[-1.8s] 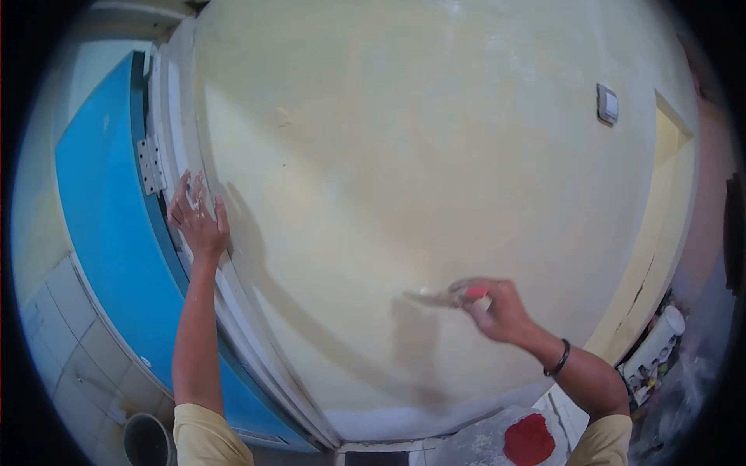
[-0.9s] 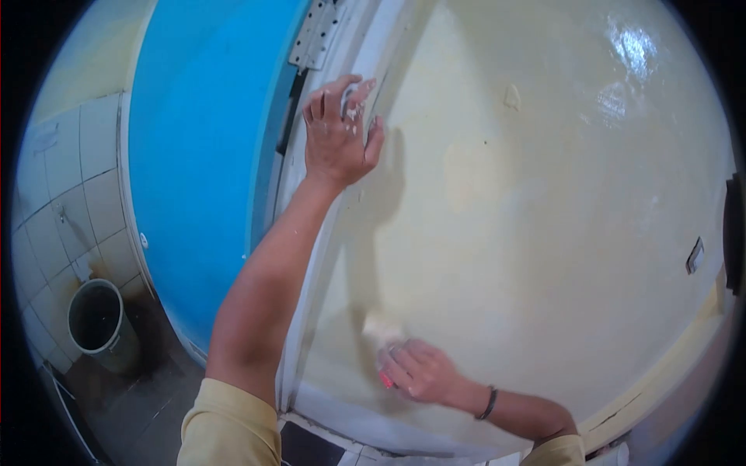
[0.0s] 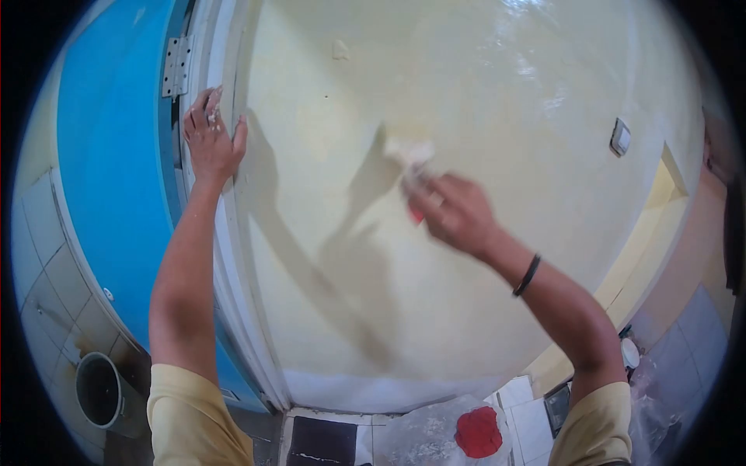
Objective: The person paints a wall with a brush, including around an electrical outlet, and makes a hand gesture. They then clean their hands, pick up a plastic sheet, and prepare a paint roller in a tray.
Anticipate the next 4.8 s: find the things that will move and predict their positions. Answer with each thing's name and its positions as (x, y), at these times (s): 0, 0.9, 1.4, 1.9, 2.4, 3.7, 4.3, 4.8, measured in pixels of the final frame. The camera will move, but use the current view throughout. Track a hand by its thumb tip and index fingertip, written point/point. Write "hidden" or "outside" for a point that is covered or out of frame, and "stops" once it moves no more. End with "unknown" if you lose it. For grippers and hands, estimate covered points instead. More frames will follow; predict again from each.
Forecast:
wooden paintbrush with red handle tip: (411, 160) (439, 161) (630, 88) (430, 415) outside outside outside (406, 437)
left hand: (236, 118)/(222, 88) (313, 418)/(306, 395) (303, 442)/(295, 427) (348, 455)/(343, 437) (387, 460)/(386, 445) (371, 459)/(356, 435) (351, 463)/(340, 445) (356, 440)/(350, 424)
right hand: (425, 198)/(408, 192) (453, 185)/(447, 176) (630, 90)/(631, 83) (435, 424)/(436, 415) outside outside outside (409, 444)/(406, 445)

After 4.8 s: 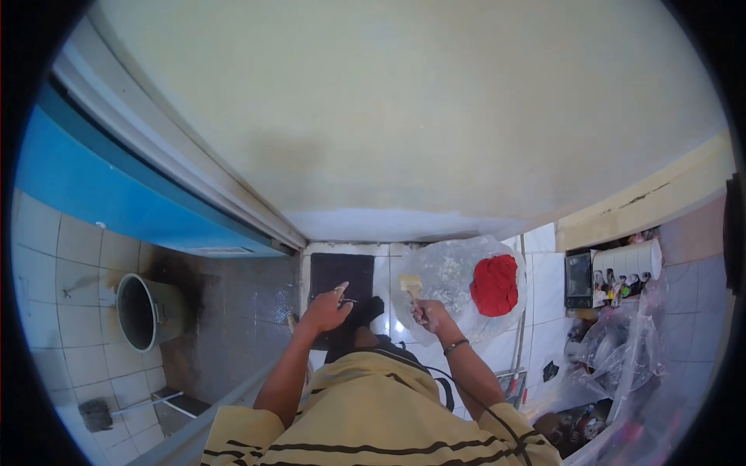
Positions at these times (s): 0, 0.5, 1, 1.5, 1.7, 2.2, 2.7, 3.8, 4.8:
wooden paintbrush with red handle tip: (414, 292) (398, 262) (394, 229) (420, 276) (446, 344) (465, 404) (528, 447) hidden (560, 465)
left hand: (349, 306)/(344, 282) (318, 307)/(310, 289) (307, 319)/(299, 301) (328, 314)/(319, 291) (349, 329)/(342, 306) (435, 346)/(443, 322) unknown
right hand: (415, 302)/(412, 303) (397, 262)/(395, 264) (390, 227)/(390, 230) (420, 294)/(417, 299) (433, 361)/(439, 365) (457, 409)/(455, 411) (514, 464)/(508, 460) unknown

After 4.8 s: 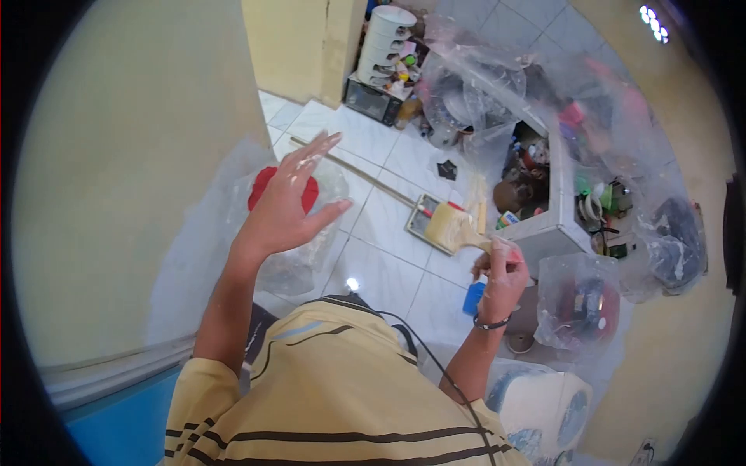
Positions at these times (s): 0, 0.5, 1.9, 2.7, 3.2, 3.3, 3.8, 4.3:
wooden paintbrush with red handle tip: (465, 234) (576, 341) (605, 441) (528, 370) (545, 295) (543, 294) (552, 316) (585, 342)
left hand: (345, 203)/(338, 141) (555, 247)/(599, 181) (610, 320)/(647, 309) (563, 267)/(577, 272) (528, 200)/(541, 201) (523, 196)/(536, 197) (536, 220)/(546, 222) (580, 271)/(586, 272)
right hand: (497, 244)/(492, 244) (600, 346)/(602, 342) (619, 447)/(621, 450) (539, 374)/(534, 380) (553, 298)/(552, 304) (552, 295)/(551, 301) (565, 325)/(556, 329) (587, 362)/(583, 361)

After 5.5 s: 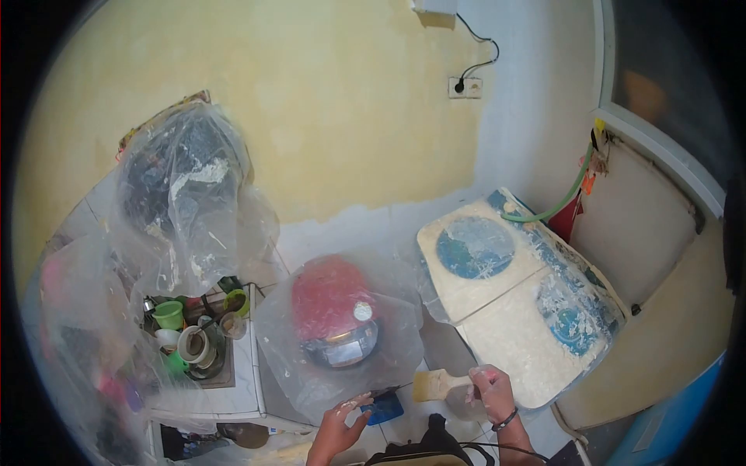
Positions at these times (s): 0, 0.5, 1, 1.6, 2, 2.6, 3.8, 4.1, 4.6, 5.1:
wooden paintbrush with red handle tip: (444, 382) (423, 367) (439, 252) (449, 119) (432, 104) (443, 109) (415, 155) (432, 116) (426, 154) (442, 83)
left hand: (369, 415)/(367, 396) (361, 409)/(357, 389) (344, 371)/(338, 354) (349, 326)/(340, 318) (349, 314)/(340, 306) (350, 301)/(342, 295) (367, 284)/(360, 276) (383, 284)/(378, 278) (404, 288)/(399, 280) (405, 285)/(401, 278)
right hand: (473, 372)/(470, 378) (453, 353)/(446, 359) (460, 244)/(459, 256) (450, 126)/(453, 122) (426, 119)/(430, 107) (455, 114)/(449, 115) (424, 159)/(423, 156) (438, 119)/(437, 118) (430, 167)/(429, 163) (452, 88)/(448, 87)

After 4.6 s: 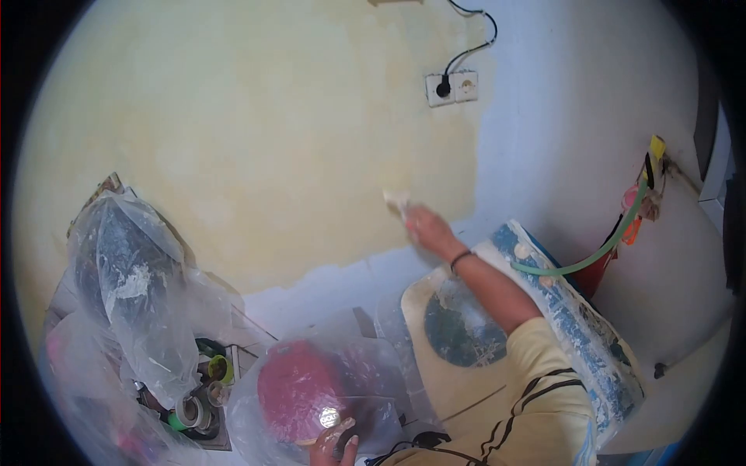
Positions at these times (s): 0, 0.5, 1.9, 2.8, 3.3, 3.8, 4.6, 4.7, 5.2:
wooden paintbrush with red handle tip: (400, 204) (411, 92) (396, 131) (397, 52) (371, 239) (500, 154) (482, 148) (498, 150) (357, 256)
right hand: (407, 223)/(405, 216) (428, 99)/(422, 96) (402, 181)/(397, 168) (408, 72)/(405, 63) (383, 239)/(381, 233) (498, 160)/(499, 155) (490, 148)/(489, 149) (498, 152)/(500, 150) (369, 257)/(370, 248)

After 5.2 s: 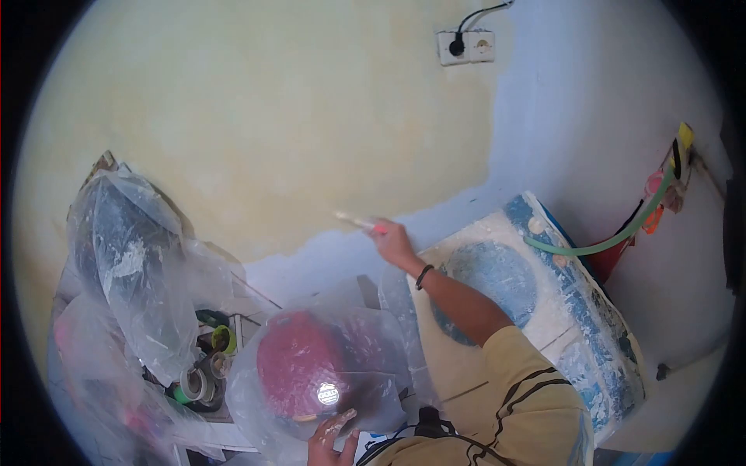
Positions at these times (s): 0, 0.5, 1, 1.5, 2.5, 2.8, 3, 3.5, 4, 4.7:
wooden paintbrush with red handle tip: (360, 223) (423, 186) (202, 402) hidden outside outside hidden outside hidden hidden
left hand: (350, 434)/(351, 420) (331, 459)/(323, 440) outside unknown
right hand: (374, 224)/(374, 214) (425, 195)/(424, 195) (223, 410)/(213, 398) unknown

